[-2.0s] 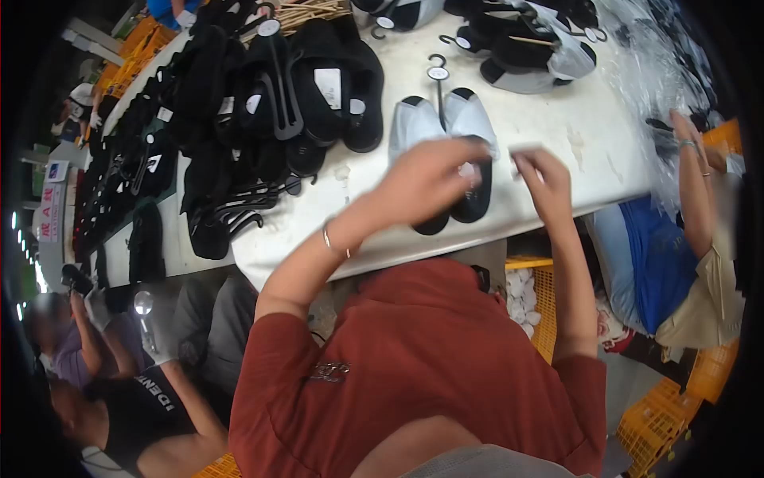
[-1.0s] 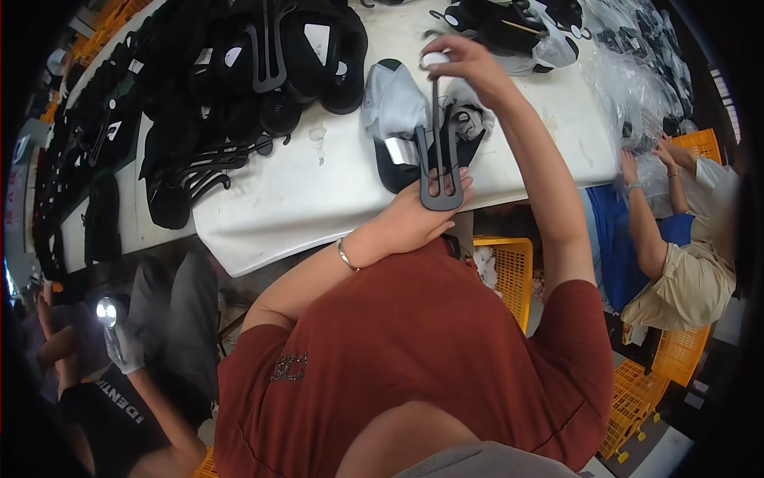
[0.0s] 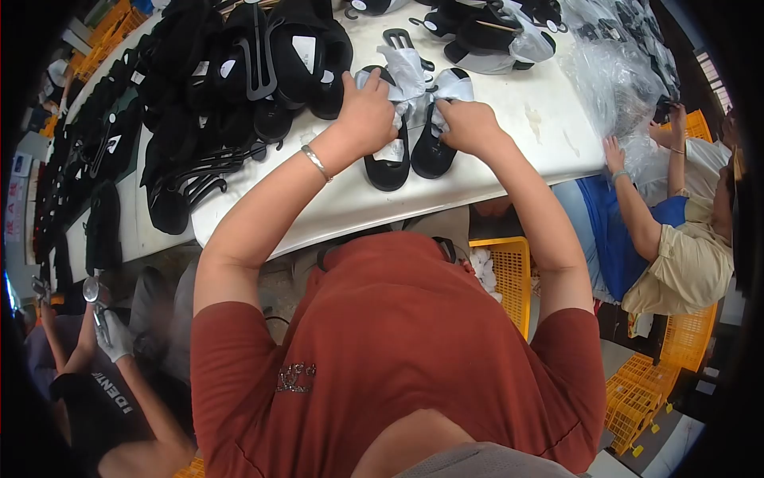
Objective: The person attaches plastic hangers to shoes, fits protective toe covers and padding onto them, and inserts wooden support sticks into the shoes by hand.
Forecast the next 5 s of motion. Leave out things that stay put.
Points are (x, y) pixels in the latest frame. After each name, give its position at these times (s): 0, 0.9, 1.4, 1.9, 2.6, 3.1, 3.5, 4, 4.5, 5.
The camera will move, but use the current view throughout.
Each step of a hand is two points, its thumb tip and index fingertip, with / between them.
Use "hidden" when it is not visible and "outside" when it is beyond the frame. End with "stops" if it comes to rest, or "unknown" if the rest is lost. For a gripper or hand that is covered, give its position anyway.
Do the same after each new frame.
black shoe with white tag: (386, 141) (381, 129) (381, 129) (381, 129) (381, 129) (379, 124) (382, 99) (374, 114) (377, 106) (377, 106)
black shoe with round sticker: (439, 125) (444, 117) (444, 117) (444, 117) (444, 117) (444, 117) (444, 117) (444, 117) (441, 121) (467, 116)
crumpled white paper stuffing: (443, 116) (480, 140) (500, 293) hidden hidden hidden hidden hidden hidden hidden
white tissue wrap strip: (388, 81) (388, 81) (388, 81) (388, 81) (399, 89) (325, 114) (328, 151) (258, 235) (341, 154) (320, 146)
white tissue wrap strip: (452, 87) (452, 87) (452, 87) (452, 87) (452, 87) (452, 87) (452, 87) (452, 87) (447, 91) (476, 100)
left hand: (379, 130)/(373, 113) (463, 193)/(460, 131) (440, 186)/(453, 145) (424, 182)/(429, 148) (358, 118)/(351, 113) (308, 122)/(308, 119) (298, 147)/(298, 138) (110, 315)/(115, 325) (454, 179)/(454, 138) (440, 147)/(432, 146)
right hand: (447, 134)/(444, 107) (459, 164)/(483, 111) (501, 310)/(506, 285) (516, 186)/(517, 170) (456, 99)/(450, 91) (377, 192)/(368, 163) (392, 173)/(385, 148) (384, 164)/(372, 128) (457, 105)/(445, 91) (496, 129)/(501, 123)

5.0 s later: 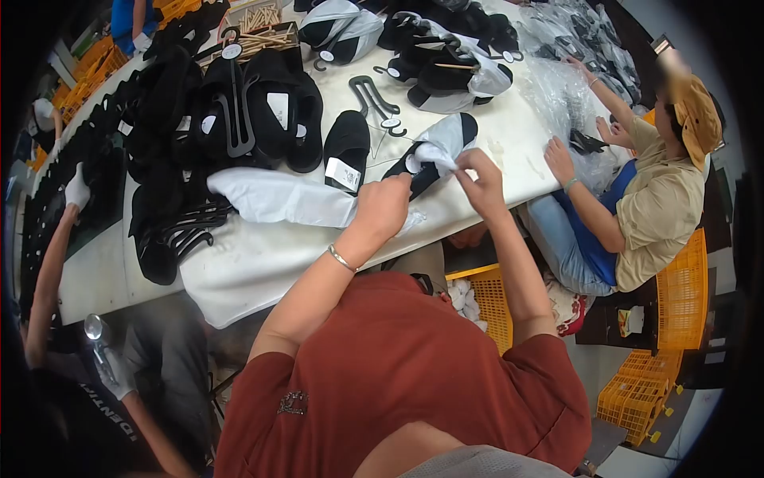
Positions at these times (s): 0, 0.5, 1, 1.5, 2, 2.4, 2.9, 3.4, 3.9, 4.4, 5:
black shoe with white tag: (346, 155) (346, 155) (346, 155) (346, 155) (346, 155) (346, 155) (346, 155) (346, 155) (346, 155) (346, 165) (347, 182)
black shoe with round sticker: (432, 158) (446, 176) (424, 172) (419, 174) (415, 176) (415, 176) (415, 176) (415, 176) (415, 176) (417, 173) (397, 193)
white tissue wrap strip: (298, 200) (298, 168) (290, 186) (300, 198) (522, 184) (482, 306) (512, 118) (595, 102) (575, 80) hidden hidden
white tissue wrap strip: (439, 143) (458, 136) (557, 88) (446, 193) (558, 141) (480, 318) (561, 155) (601, 114) (585, 92) hidden hidden
left hand: (409, 192)/(401, 192) (408, 212)/(405, 205) (403, 199)/(403, 192) (405, 212)/(430, 136) (401, 212)/(392, 145) (425, 217)/(435, 187) (401, 219)/(413, 196) (337, 210)/(343, 198) (297, 199)/(299, 177) (347, 216)/(324, 188) (368, 252)/(354, 209)
right hand: (459, 168)/(464, 162) (505, 138)/(505, 138) (668, 129)/(676, 127) (406, 212)/(422, 158) (568, 236)/(574, 226) (463, 378)/(464, 376) (628, 124)/(622, 116) (599, 138)/(609, 123) (564, 136)/(571, 116) (394, 203)/(398, 187) (405, 183)/(409, 175)

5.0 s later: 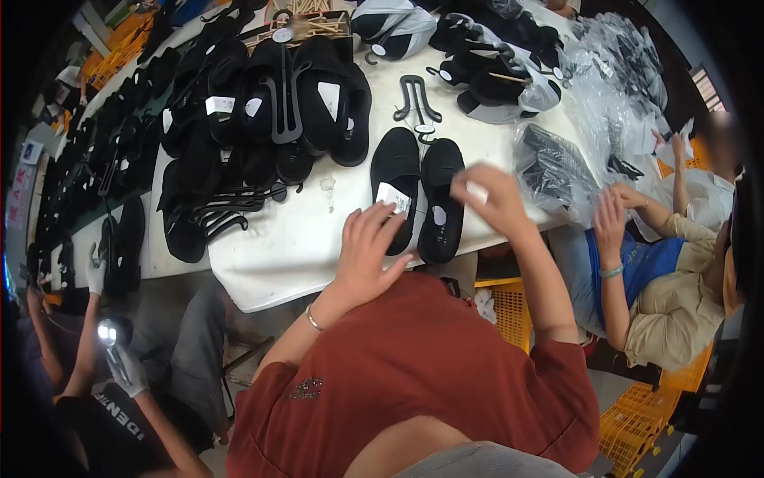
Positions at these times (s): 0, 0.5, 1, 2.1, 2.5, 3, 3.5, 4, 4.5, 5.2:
black shoe with white tag: (394, 185) (391, 189) (388, 190) (356, 145) (180, 109) (184, 92) (207, 61) stops
black shoe with round sticker: (442, 200) (442, 200) (434, 189) (424, 155) (234, 82) (214, 63) (227, 62) stops
black plastic shoe hanger: (418, 105) (431, 84) (420, 184) (399, 176) (179, 85) (182, 72) (185, 62) (185, 62) (185, 62) hidden
tissue-wrapped pair of black shoes on hanger: (499, 74) (499, 74) (499, 74) (499, 74) (499, 74) (499, 74) (499, 74) (503, 80) (504, 81) (436, 183)
wooden support stick: hidden hidden hidden hidden hidden hidden hidden hidden (489, 60) (421, 202)
wooden support stick: (507, 78) (507, 78) (507, 78) (507, 78) (507, 78) (507, 78) (507, 78) (511, 80) (515, 84) (469, 195)
right hand: (454, 195)/(458, 187) (441, 106)/(441, 91) (426, 276)/(400, 246) (418, 249)/(441, 169) (200, 104)/(220, 61) (215, 103)/(209, 73) (384, 149)/(368, 127) (480, 67)/(488, 47) (475, 86)/(472, 73) (434, 242)/(429, 233)

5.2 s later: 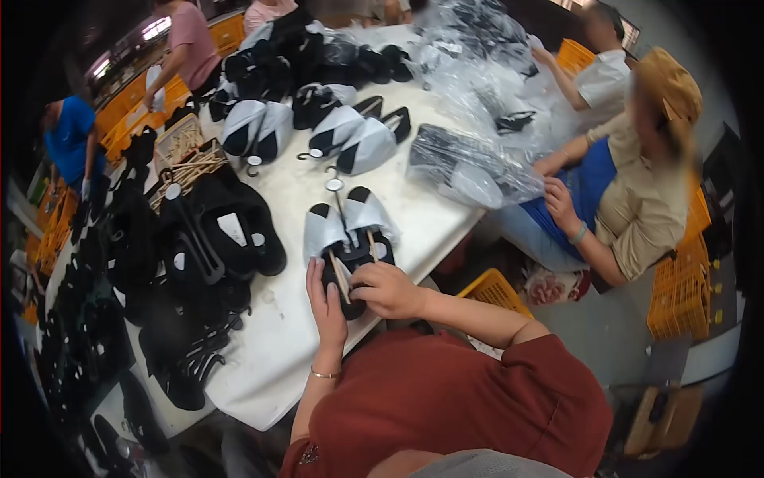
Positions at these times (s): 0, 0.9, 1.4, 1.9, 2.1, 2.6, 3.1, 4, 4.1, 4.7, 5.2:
tissue-wrapped pair of black shoes on hanger: (352, 247) (338, 260) (334, 250) (339, 247) (341, 245) (345, 237) (333, 234) (323, 240) stops
wooden support stick: (339, 275) (324, 275) (323, 269) (322, 265) (322, 262) (328, 257) (310, 241) (363, 306) (307, 272) (158, 156) hidden
wooden support stick: (372, 246) (356, 255) (373, 275) (359, 241) (360, 239) (366, 239) (353, 232) (367, 313) (309, 276) (162, 156) hidden
left hand: (333, 284)/(321, 261) (344, 313)/(343, 304) (340, 311)/(337, 302) (335, 312)/(330, 306) (340, 312)/(337, 307) (340, 312)/(333, 300) (327, 287)/(315, 278) (368, 271)/(362, 238) (373, 261)/(337, 202) (178, 144)/(177, 141) (251, 133)/(233, 118)
right hand: (367, 299)/(358, 295) (384, 292)/(376, 280) (388, 286)/(379, 278) (384, 289)/(380, 280) (384, 291)/(380, 283) (386, 294)/(377, 285) (355, 285)/(355, 271) (354, 293)/(344, 285) (360, 248)/(356, 236) (385, 228)/(378, 214) (384, 224)/(379, 218)

